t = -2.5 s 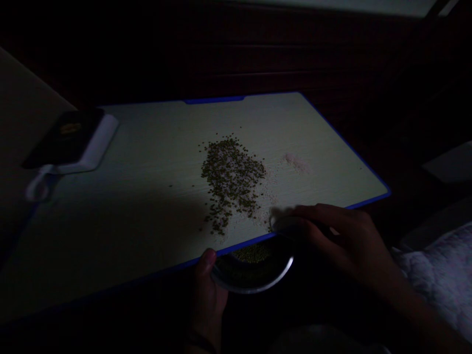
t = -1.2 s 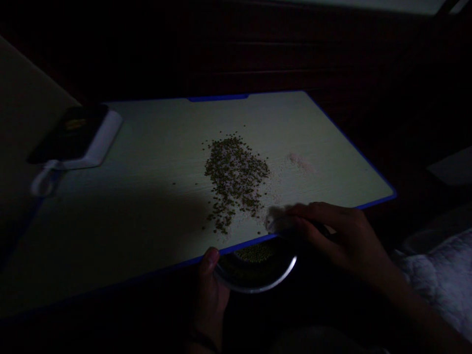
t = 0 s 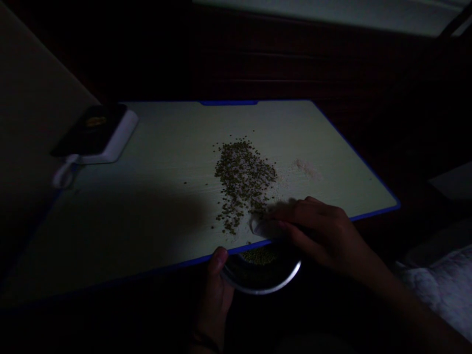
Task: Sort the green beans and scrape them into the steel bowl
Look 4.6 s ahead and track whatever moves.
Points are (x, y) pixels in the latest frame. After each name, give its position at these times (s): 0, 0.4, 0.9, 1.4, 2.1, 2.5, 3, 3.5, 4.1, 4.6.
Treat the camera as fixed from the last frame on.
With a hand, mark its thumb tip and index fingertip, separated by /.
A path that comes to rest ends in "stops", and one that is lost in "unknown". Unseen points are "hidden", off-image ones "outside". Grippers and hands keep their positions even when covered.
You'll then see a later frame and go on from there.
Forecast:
steel bowl: (260, 268) (259, 268) (260, 269) (259, 271) (256, 274) (255, 273) (254, 271) (254, 267) (250, 259) (244, 255)
clear plastic protractor: (265, 227) (260, 240) (255, 232) (248, 237) (240, 246) (249, 239) (249, 247) (277, 204) (302, 191) (302, 195)
left hand: (226, 245)/(229, 240) (226, 243)/(231, 238) (223, 242)/(226, 232) (224, 243)/(229, 229) (221, 244)/(227, 236) (221, 244)/(221, 232) (220, 244)/(222, 237) (217, 244)/(211, 232) (212, 252)/(203, 236) (207, 241)/(208, 228)
right hand: (282, 230)/(268, 221) (276, 245)/(262, 235) (274, 236)/(261, 227) (267, 245)/(249, 231) (266, 252)/(247, 242) (279, 244)/(258, 231) (273, 250)/(256, 237) (291, 206)/(276, 198) (317, 186)/(307, 183) (308, 193)/(295, 189)

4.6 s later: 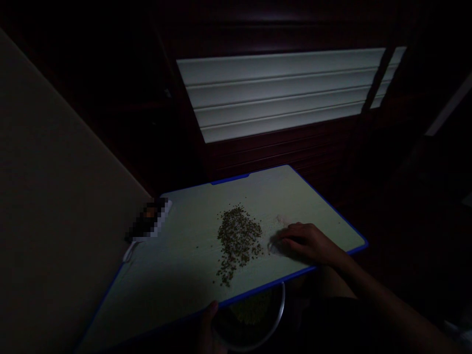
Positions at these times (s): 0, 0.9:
clear plastic protractor: (280, 246) (276, 236)
right hand: (284, 243)/(275, 241) (281, 232)/(274, 232)

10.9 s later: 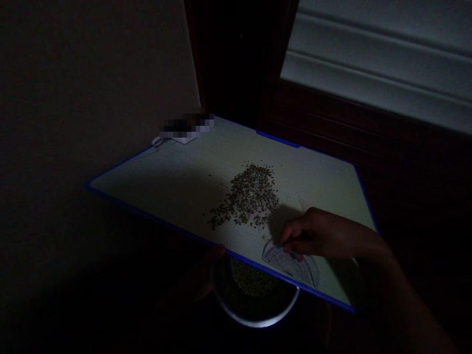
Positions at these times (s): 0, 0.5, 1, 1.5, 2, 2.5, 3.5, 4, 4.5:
clear plastic protractor: (291, 264) (299, 243) (294, 254) (290, 243) (305, 232) (297, 229) (302, 208) (307, 207) (308, 223)
right hand: (286, 253)/(288, 258) (297, 229)/(299, 234) (290, 239)/(292, 244) (291, 231)/(290, 233) (303, 218)/(308, 222) (295, 214)/(300, 219) (309, 198)/(310, 201) (313, 195)/(312, 199) (307, 212)/(306, 215)

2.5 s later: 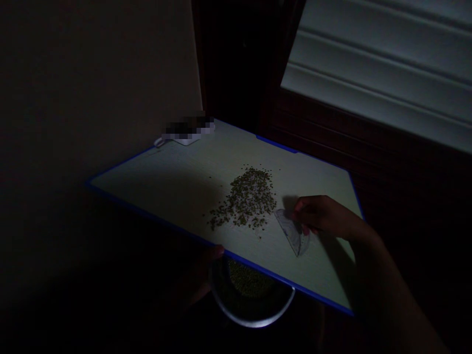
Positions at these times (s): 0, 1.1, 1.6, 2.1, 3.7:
clear plastic protractor: (294, 231) (298, 211) (303, 210) (304, 225) (301, 209)
right hand: (292, 216)/(296, 222) (305, 201)/(306, 205) (309, 199)/(308, 203) (303, 215)/(302, 218) (314, 199)/(310, 201)

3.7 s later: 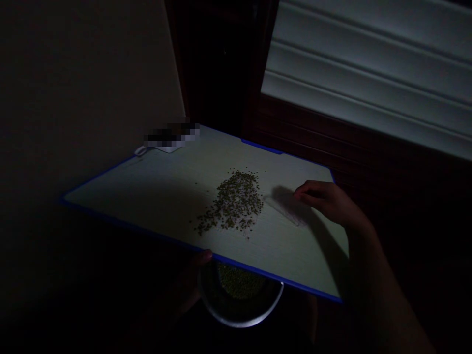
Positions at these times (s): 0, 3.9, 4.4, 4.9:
steel bowl: (241, 293) hidden hidden (227, 318)
clear plastic protractor: (286, 207) (276, 235) (265, 245) (247, 251)
right hand: (297, 197)/(294, 199) (283, 232)/(274, 226) (274, 245)/(264, 236) (263, 255)/(250, 245)

